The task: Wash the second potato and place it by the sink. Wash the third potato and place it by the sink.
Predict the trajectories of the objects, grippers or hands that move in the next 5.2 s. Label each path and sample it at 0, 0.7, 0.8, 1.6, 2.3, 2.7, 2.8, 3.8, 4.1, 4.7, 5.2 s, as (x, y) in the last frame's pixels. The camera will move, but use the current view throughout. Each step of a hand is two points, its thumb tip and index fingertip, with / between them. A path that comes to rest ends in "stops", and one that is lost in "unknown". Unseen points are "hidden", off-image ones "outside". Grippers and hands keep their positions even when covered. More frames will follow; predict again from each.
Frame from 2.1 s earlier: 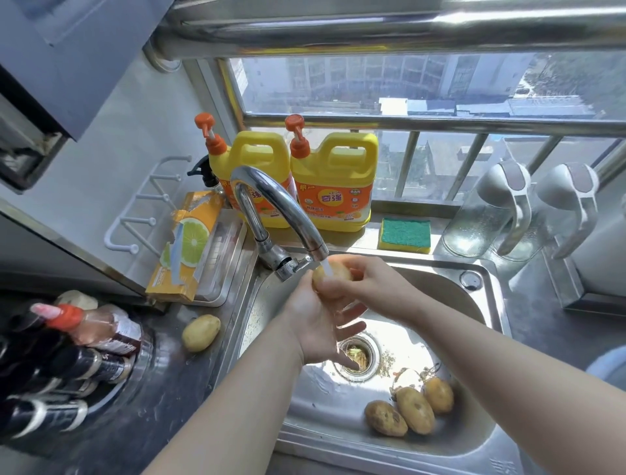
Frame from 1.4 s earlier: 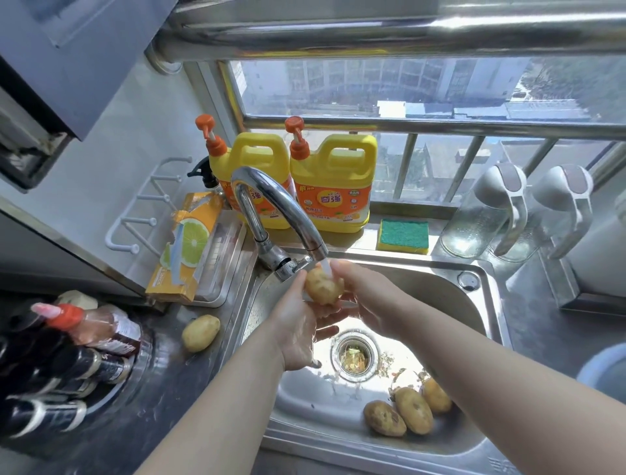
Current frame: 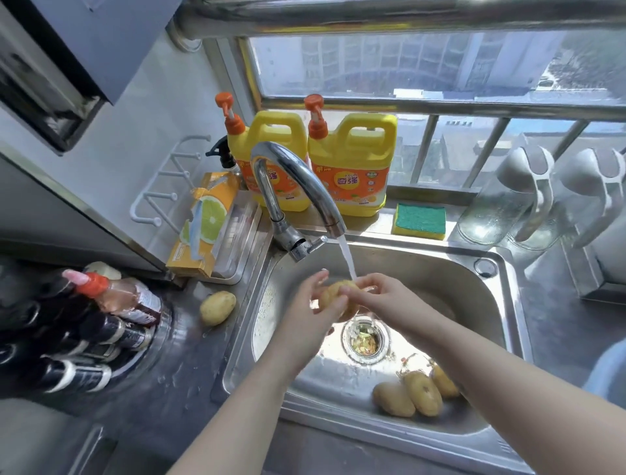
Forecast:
round yellow potato: (339, 300) (219, 337) (219, 336) (213, 341) stops
oblong brownish potato: (394, 400) (394, 400) (394, 400) (399, 406) (349, 314) (353, 300) (350, 299) (354, 296) (352, 293) (349, 291) (360, 275)
left hand: (343, 292)/(332, 273) (227, 336)/(210, 332) (222, 335)/(208, 329) (267, 346)/(278, 334) (341, 310)/(354, 307) (343, 280)/(365, 287) (341, 276)/(365, 283) (366, 288)/(367, 283) (347, 271)/(364, 282) (350, 275)/(362, 289) (346, 261)/(367, 278)
right hand: (338, 289)/(346, 291) (321, 328)/(320, 333) (324, 333)/(323, 339) (390, 407)/(388, 392) (342, 312)/(345, 313) (360, 276)/(351, 279) (354, 277)/(348, 271) (358, 266)/(343, 286) (339, 281)/(335, 266) (356, 260)/(346, 285) (344, 283)/(350, 248)

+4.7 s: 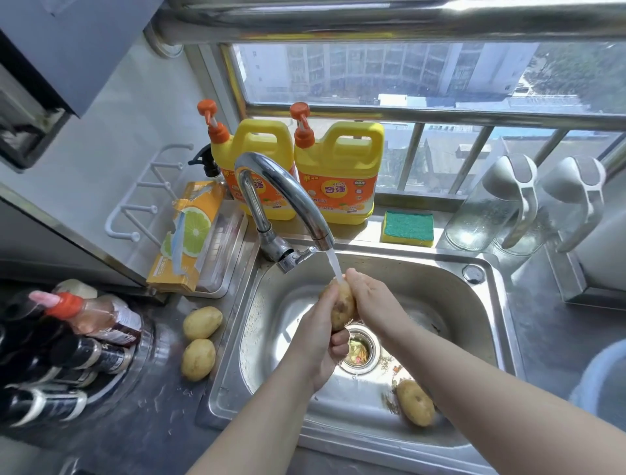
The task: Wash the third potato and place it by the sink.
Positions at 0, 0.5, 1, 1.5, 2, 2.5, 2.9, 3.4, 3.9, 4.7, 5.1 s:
oblong brownish potato: (339, 304) (351, 287) (359, 277) (359, 297) (350, 292) (342, 293) (333, 292) (348, 295) (339, 288) (347, 293) (350, 289)
left hand: (340, 287)/(352, 301) (336, 272)/(357, 289) (361, 293)/(356, 266) (341, 278)/(353, 274) (358, 277)/(341, 263) (324, 273)/(338, 265) (327, 269)/(335, 271) (357, 286)/(336, 266) (316, 262)/(331, 263) (335, 269)/(343, 270) (347, 266)/(342, 265)
right hand: (346, 271)/(336, 297) (334, 295)/(339, 258) (356, 278)/(358, 258) (345, 319)/(348, 284) (357, 275)/(341, 293) (333, 280)/(328, 283) (330, 287)/(321, 279) (352, 272)/(335, 285) (330, 290)/(325, 286) (351, 267)/(328, 277) (360, 271)/(339, 288)

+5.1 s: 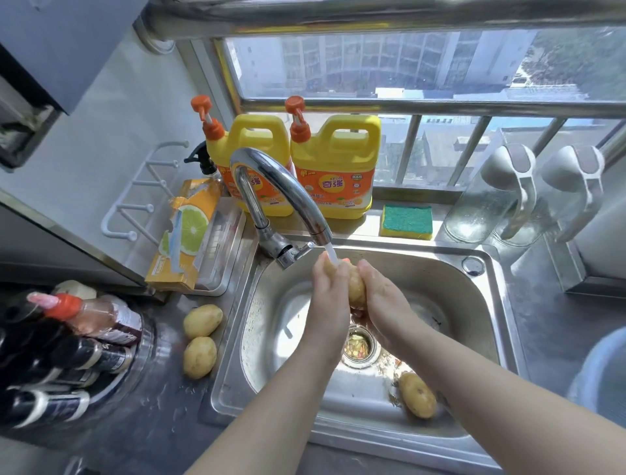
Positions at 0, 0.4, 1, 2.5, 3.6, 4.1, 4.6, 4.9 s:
oblong brownish potato: (349, 284) (346, 280) (334, 277) (333, 283) (338, 285) (339, 292) (346, 294) (341, 295)
left hand: (346, 261)/(341, 260) (327, 252)/(344, 254) (317, 251)/(333, 263) (327, 273)/(335, 271) (325, 278)/(362, 281) (328, 280)/(357, 283) (341, 284)/(346, 288) (343, 287)/(357, 283)
right hand: (359, 265)/(339, 283) (358, 263)/(342, 270) (322, 278)/(326, 281) (330, 291)/(327, 276) (323, 284)/(322, 255) (331, 277)/(322, 263) (352, 260)/(332, 269) (347, 279)/(333, 266)

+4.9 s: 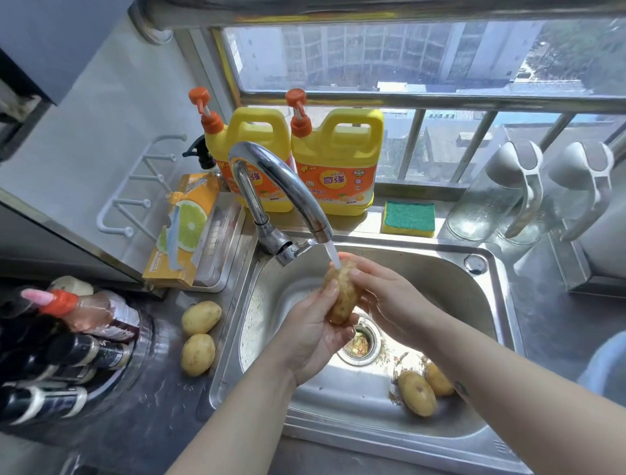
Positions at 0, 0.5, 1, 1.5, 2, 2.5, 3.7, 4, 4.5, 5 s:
left hand: (344, 285)/(357, 281) (352, 297)/(335, 264) (347, 295)/(329, 265) (343, 301)/(326, 263) (346, 302)/(327, 265) (356, 298)/(334, 265) (359, 301)/(335, 261) (362, 303)/(340, 263) (336, 281)/(348, 271) (338, 290)/(341, 268)
right hand: (348, 277)/(333, 264) (338, 258)/(330, 269) (337, 261)/(326, 265) (340, 277)/(323, 267) (343, 268)/(327, 272) (347, 260)/(331, 269) (339, 262)/(330, 271) (346, 258)/(336, 274) (354, 258)/(338, 257) (346, 256)/(335, 261)

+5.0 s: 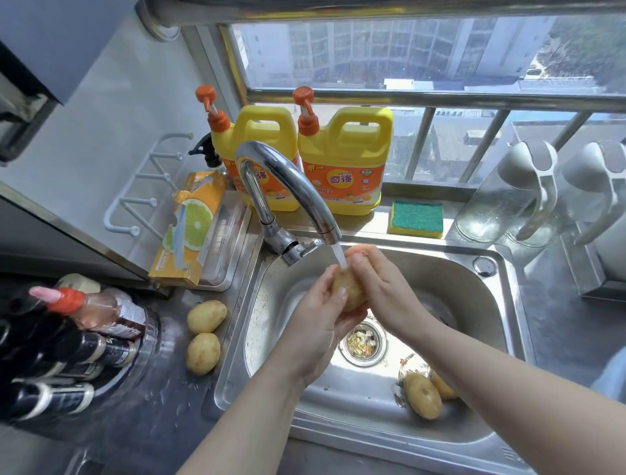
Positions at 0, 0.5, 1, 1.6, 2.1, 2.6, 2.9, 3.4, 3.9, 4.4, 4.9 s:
oblong brownish potato: (348, 287) (343, 279) (343, 286) (343, 288) (341, 290) (339, 284) (346, 290) (345, 281) (344, 288) (353, 274) (356, 277)
left hand: (344, 292)/(347, 269) (338, 290)/(348, 272) (346, 300)/(334, 270) (350, 308)/(336, 274) (349, 306)/(340, 275) (343, 305)/(334, 276) (359, 308)/(342, 278) (347, 304)/(330, 268) (353, 307)/(334, 260) (361, 281)/(346, 260) (329, 261)/(346, 260)
right hand: (352, 257)/(341, 262) (334, 275)/(337, 258) (347, 259)/(341, 254) (354, 257)/(335, 263) (350, 264)/(336, 266) (340, 270)/(330, 265) (337, 270)/(338, 267) (321, 295)/(335, 266) (347, 262)/(335, 272) (359, 267)/(340, 263) (346, 295)/(347, 264)

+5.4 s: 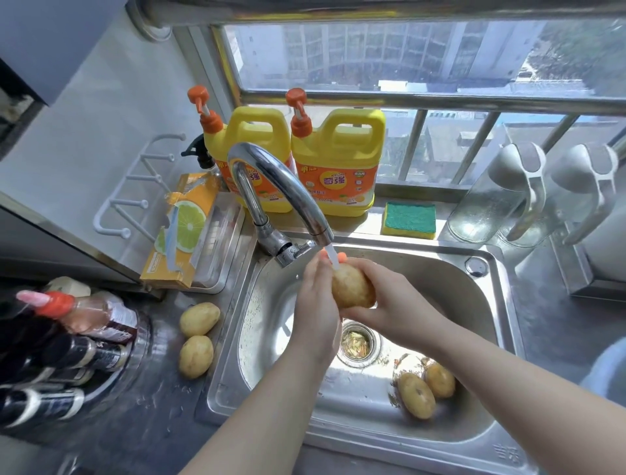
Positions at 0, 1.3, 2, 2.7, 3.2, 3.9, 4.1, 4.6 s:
oblong brownish potato: (351, 287) (348, 291) (358, 284) (349, 288) (334, 289) (349, 282) (354, 277) (366, 271)
left hand: (329, 258)/(335, 253) (327, 268)/(342, 259) (352, 261)/(348, 267) (334, 270)/(340, 270) (312, 279)/(334, 276) (321, 274)/(335, 271) (327, 269)/(344, 269) (347, 252)/(362, 252)
right hand: (337, 313)/(337, 263) (331, 319)/(335, 271) (351, 315)/(346, 262) (335, 301)/(324, 271) (335, 282)/(320, 275) (327, 272)/(334, 267) (337, 290)/(342, 263) (357, 286)/(362, 254)

